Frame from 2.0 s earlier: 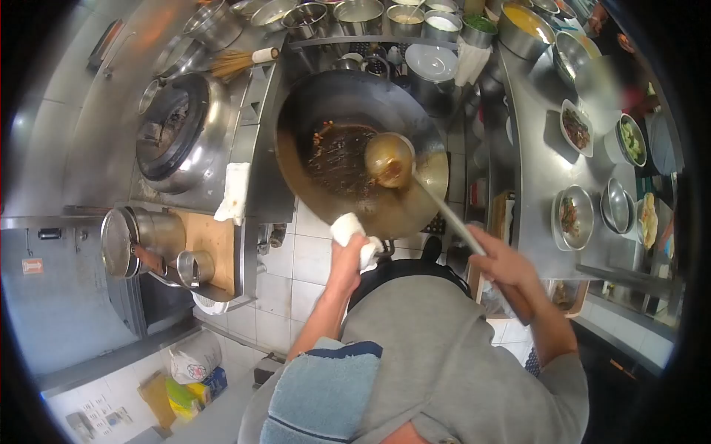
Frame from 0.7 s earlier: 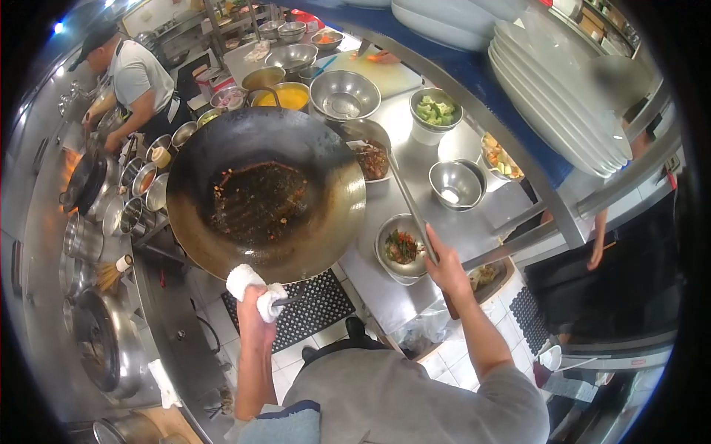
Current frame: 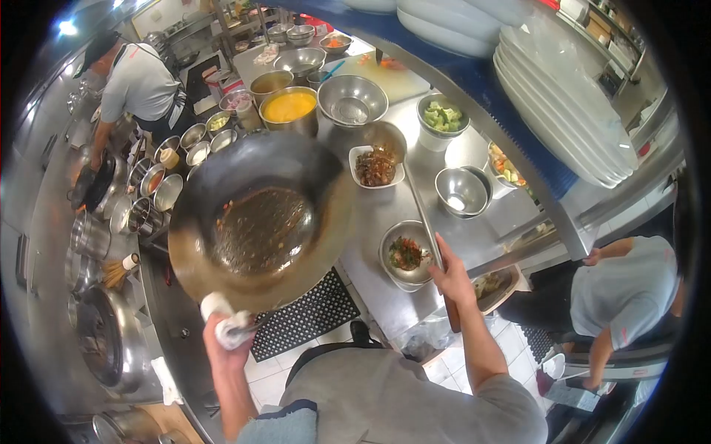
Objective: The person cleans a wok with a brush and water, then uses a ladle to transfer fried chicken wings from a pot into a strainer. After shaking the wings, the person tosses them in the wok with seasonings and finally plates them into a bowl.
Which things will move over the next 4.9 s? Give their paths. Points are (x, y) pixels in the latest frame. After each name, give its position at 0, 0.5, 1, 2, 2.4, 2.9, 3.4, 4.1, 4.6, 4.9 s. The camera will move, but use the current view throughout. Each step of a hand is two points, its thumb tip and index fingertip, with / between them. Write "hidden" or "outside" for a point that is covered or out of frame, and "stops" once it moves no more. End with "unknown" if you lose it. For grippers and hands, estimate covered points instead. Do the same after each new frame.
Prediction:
large black wok: (262, 220) hidden hidden (95, 335) stops
steel ladle with wooden handle: (418, 205) hidden hidden (66, 295) (65, 262) (55, 269) (67, 271) (58, 257) (61, 281) (68, 322)
crumpled white cloth: (227, 320) hidden hidden (149, 365) (179, 378) (108, 344) (91, 315) (89, 318) (79, 321) (72, 336)

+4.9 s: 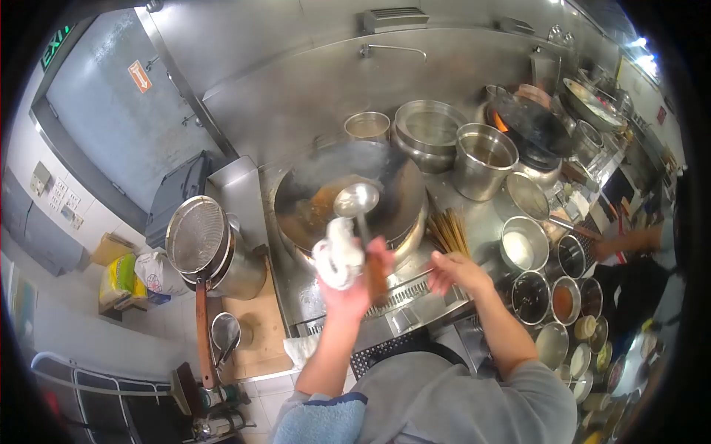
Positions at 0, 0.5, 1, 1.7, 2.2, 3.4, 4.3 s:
steel ladle with wooden handle: (364, 235) (324, 239) (329, 252) (318, 259) (329, 243) (326, 242) (302, 243)
crumpled white cloth: (339, 254) (328, 277) (305, 275) (297, 278) (320, 268) (302, 282) (314, 304)
bamboo wok brush: (451, 242) (475, 228) (360, 178) (355, 186) (373, 181) (392, 143) (410, 97)
left hand: (326, 251)/(353, 240) (332, 273)/(338, 273) (298, 271)/(307, 266) (293, 272)/(299, 267) (320, 262)/(332, 260) (304, 284)/(310, 280) (313, 315)/(308, 291)
right hand: (436, 262)/(432, 263) (495, 269)/(488, 253) (391, 190)/(377, 172) (383, 195)/(368, 179) (409, 194)/(392, 181) (426, 161)/(415, 149) (457, 150)/(449, 117)

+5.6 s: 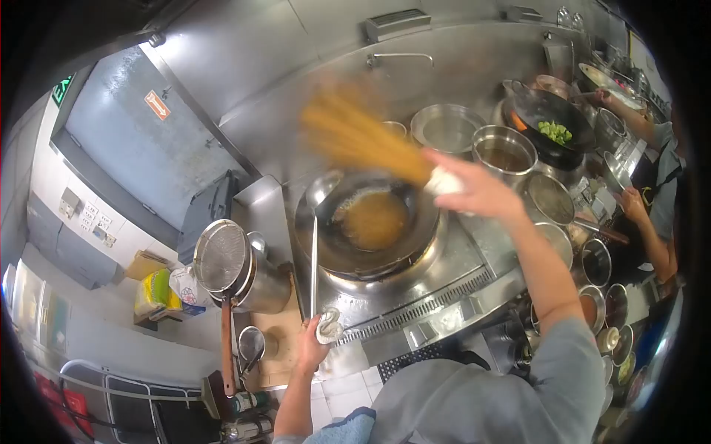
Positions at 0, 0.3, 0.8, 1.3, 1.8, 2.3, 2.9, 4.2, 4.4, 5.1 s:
steel ladle with wooden handle: (314, 261) (310, 267) (316, 260) (317, 298) (318, 354) (329, 358) (325, 364) stops
crumpled white cloth: (329, 325) (327, 332) (332, 322) (329, 342) (343, 402) (345, 396) (399, 315) (399, 295) (402, 301) (359, 280)
bamboo wok brush: (378, 148) (396, 136) (374, 184) (395, 181) (315, 211) (341, 229) (336, 199) (343, 240) (367, 217) (365, 201)
left hand: (336, 336)/(324, 316) (335, 340)/(321, 320) (339, 332)/(327, 312) (337, 346)/(327, 330) (341, 411)/(330, 394) (344, 404)/(335, 392) (386, 324)/(380, 306) (392, 305)/(387, 287) (395, 313)/(389, 297) (352, 268)/(367, 266)
right hand: (445, 199)/(426, 155) (454, 187)/(432, 144) (445, 206)/(427, 167) (441, 208)/(428, 180) (371, 229)/(361, 208) (399, 222)/(385, 203) (390, 203)/(382, 185) (398, 248)/(374, 230) (425, 222)/(402, 211) (409, 216)/(395, 199)

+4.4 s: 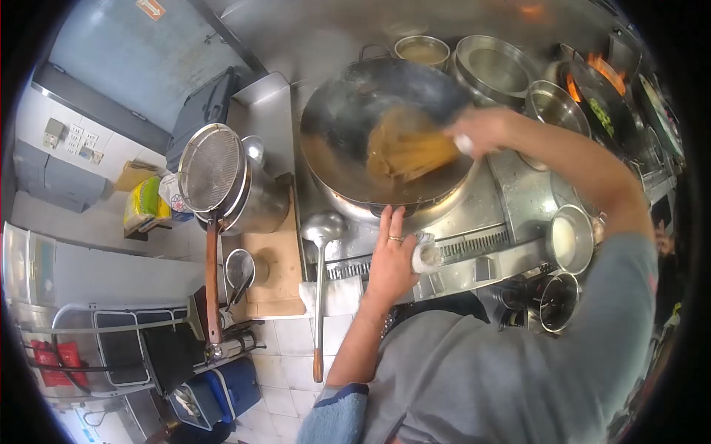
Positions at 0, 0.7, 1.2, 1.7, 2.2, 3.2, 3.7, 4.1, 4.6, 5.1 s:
large black wok: (387, 133) (387, 133) (379, 129) (348, 125) (334, 122) (361, 122) (361, 117) (390, 132) stops
steel ladle with wooden handle: (320, 294) (320, 294) (320, 294) (320, 294) (320, 294) (320, 294) (320, 294) (320, 294) (320, 294) (358, 285)
crumpled white cloth: (425, 254) (380, 219) (360, 210) (346, 226) (361, 243) (367, 248) (366, 240) (391, 213) (242, 338) (199, 308)
bamboo wok brush: (425, 153) (407, 127) (364, 152) (488, 235) (488, 128) (450, 170) (508, 246) (508, 236) (493, 239) (493, 239)
left hand: (415, 267)/(412, 247) (374, 204)/(391, 203) (366, 206)/(367, 203) (354, 223)/(350, 213) (371, 244)/(353, 231) (379, 249)/(359, 238) (374, 243)/(352, 230) (393, 202)/(399, 197) (235, 333)/(228, 310) (183, 302)/(201, 287)
right hand: (474, 168)/(446, 144) (449, 152)/(435, 126) (404, 191)/(396, 153) (473, 287)/(493, 259) (510, 224)/(533, 163) (500, 192)/(475, 158) (524, 256)/(513, 224) (493, 280)/(497, 259) (325, 368)/(317, 357) (374, 338)/(377, 308)

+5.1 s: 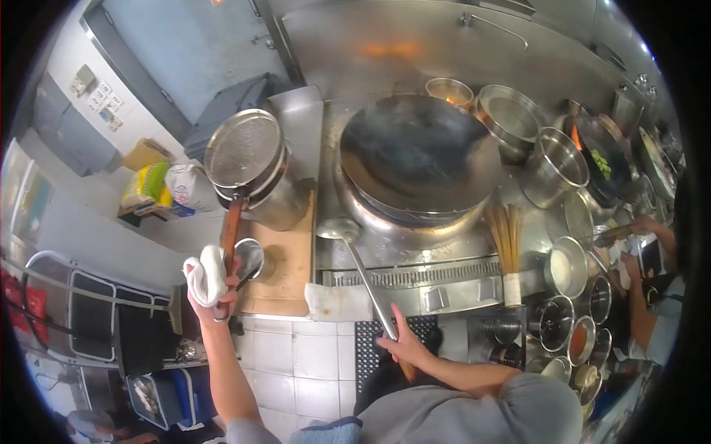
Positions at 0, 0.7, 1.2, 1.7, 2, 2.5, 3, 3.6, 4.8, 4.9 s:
steel ladle with wooden handle: (369, 291) (411, 271) (312, 195) (308, 171) (290, 181) (260, 196) (271, 203) (278, 209) (304, 183) (301, 187)
crumpled white cloth: (207, 276) (198, 270) (196, 296) (215, 302) (205, 292) (205, 290) (204, 290) (217, 291) (211, 282) (212, 282)
mesh strainer stack with wooden handle: (242, 163) (201, 124) (186, 133) (186, 149) (180, 145) (191, 144) (191, 153) (198, 161) (237, 176) (238, 177)
larger bunch of fried chicken wings: hidden (248, 185) (248, 185) (248, 185) (233, 187) (229, 183) (235, 179) (240, 176) (242, 156) (242, 158)
left hand: (189, 266)/(216, 253) (188, 272)/(201, 248) (196, 298)/(200, 272) (224, 301)/(213, 277) (214, 297)/(203, 271) (215, 295)/(208, 273) (216, 294)/(206, 276) (229, 296)/(216, 279) (199, 275)/(216, 265) (197, 272)/(219, 262)
right hand: (381, 344)/(386, 315) (419, 349)/(420, 339) (309, 225)/(306, 208) (307, 189)/(313, 188) (268, 179)/(275, 181) (238, 184)/(239, 194) (260, 202)/(254, 212) (272, 208)/(267, 217) (305, 221)/(304, 190) (308, 223)/(306, 186)

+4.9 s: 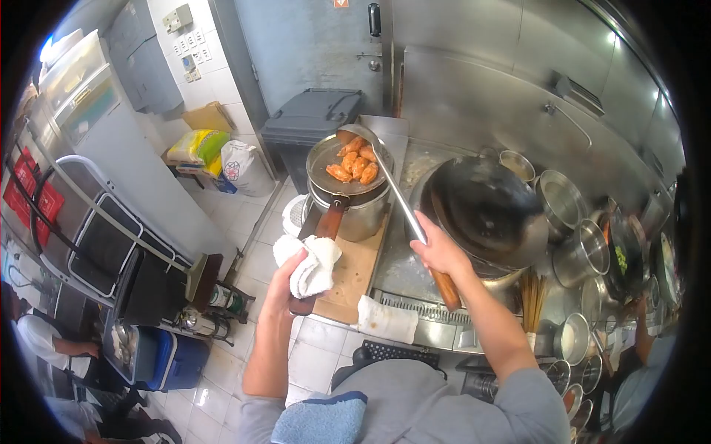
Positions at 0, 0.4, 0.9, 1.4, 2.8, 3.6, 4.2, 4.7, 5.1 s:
steel ladle with wooden handle: (404, 209) (409, 203) (435, 178) (401, 201) (403, 216) (473, 186) (436, 195) (401, 207) (405, 205)
crumpled white cloth: (308, 264) (311, 251) (277, 247) (262, 223) (271, 235) (281, 230) (301, 249) (279, 251) (252, 291)
mesh strainer stack with wooden handle: (345, 178) (344, 176) (332, 152) (327, 126) (325, 133) (327, 142) (348, 174) stops
larger bunch of fried chicken wings: (353, 162) (352, 164) (343, 140) (340, 114) (334, 121) (334, 130) (351, 169) stops
smaller bunch of fried chicken wings: hidden hidden (341, 203) (341, 203) (337, 194) (397, 159) (363, 154) (354, 146) (359, 150)
left hand: (298, 250)/(319, 248) (305, 238)/(323, 240) (274, 241)/(292, 235) (255, 223)/(277, 207) (265, 233)/(284, 215) (276, 225)/(292, 216) (296, 240)/(312, 233) (269, 235)/(289, 233) (239, 286)/(259, 274)
right hand: (415, 241)/(418, 210) (414, 238)/(420, 208) (446, 198)/(437, 188) (411, 232)/(411, 206) (425, 240)/(415, 228) (503, 190)/(490, 196) (454, 207)/(441, 199) (408, 253)/(414, 215) (405, 252)/(416, 216)

